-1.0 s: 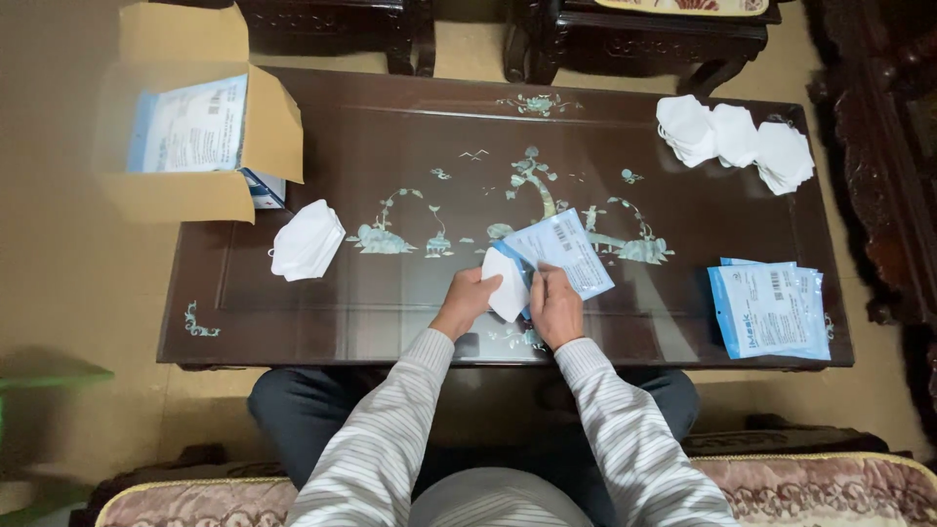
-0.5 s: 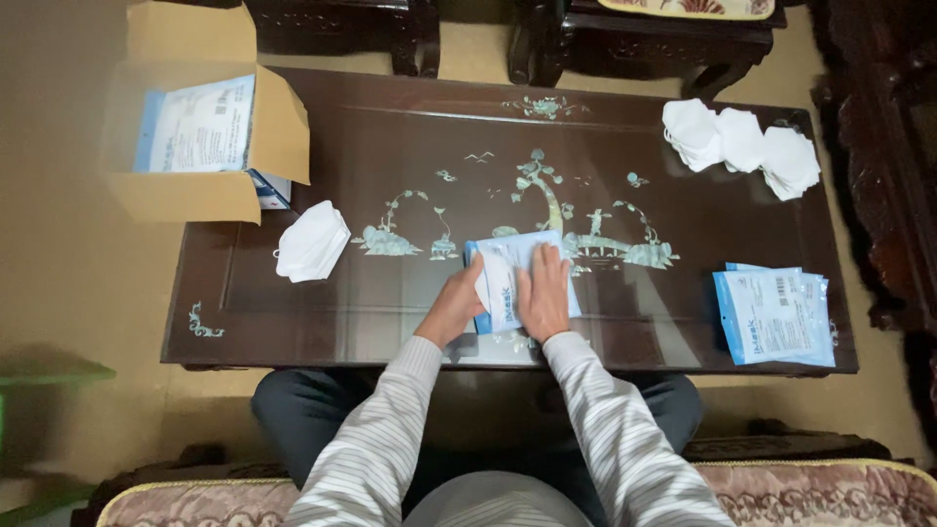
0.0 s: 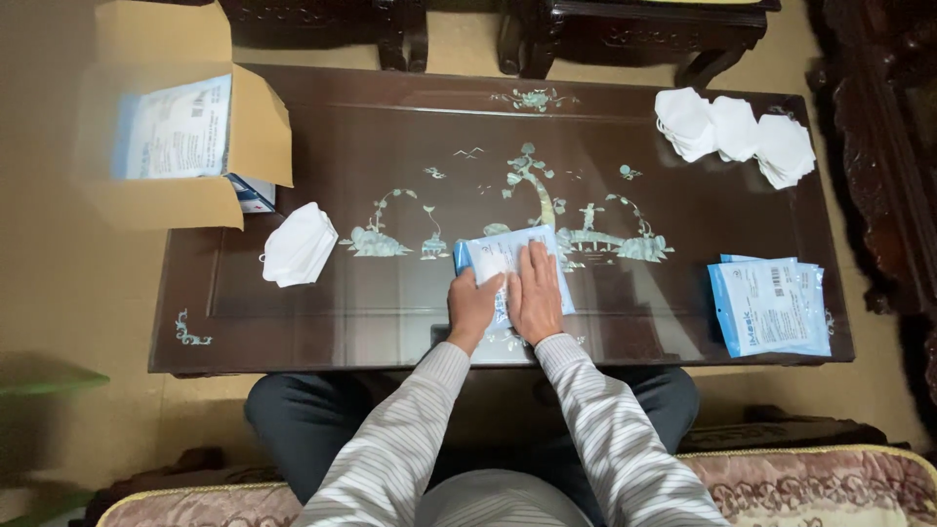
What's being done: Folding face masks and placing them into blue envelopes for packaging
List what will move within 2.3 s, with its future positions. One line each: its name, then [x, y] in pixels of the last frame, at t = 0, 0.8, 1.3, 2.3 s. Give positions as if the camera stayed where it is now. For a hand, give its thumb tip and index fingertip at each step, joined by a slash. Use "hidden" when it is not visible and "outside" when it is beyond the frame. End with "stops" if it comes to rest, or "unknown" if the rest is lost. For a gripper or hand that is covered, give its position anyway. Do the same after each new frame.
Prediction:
white folded face mask: [490, 266] [491, 266] [499, 267] [585, 246]
blue and white mask envelope: [514, 274] [514, 280] [514, 282] [600, 260]
left hand: [502, 275]/[489, 278] [496, 274]/[482, 280] [459, 276]/[449, 268] [300, 259]/[269, 249]
right hand: [510, 276]/[522, 247] [502, 280]/[509, 252] [491, 288]/[502, 260] [580, 260]/[594, 238]

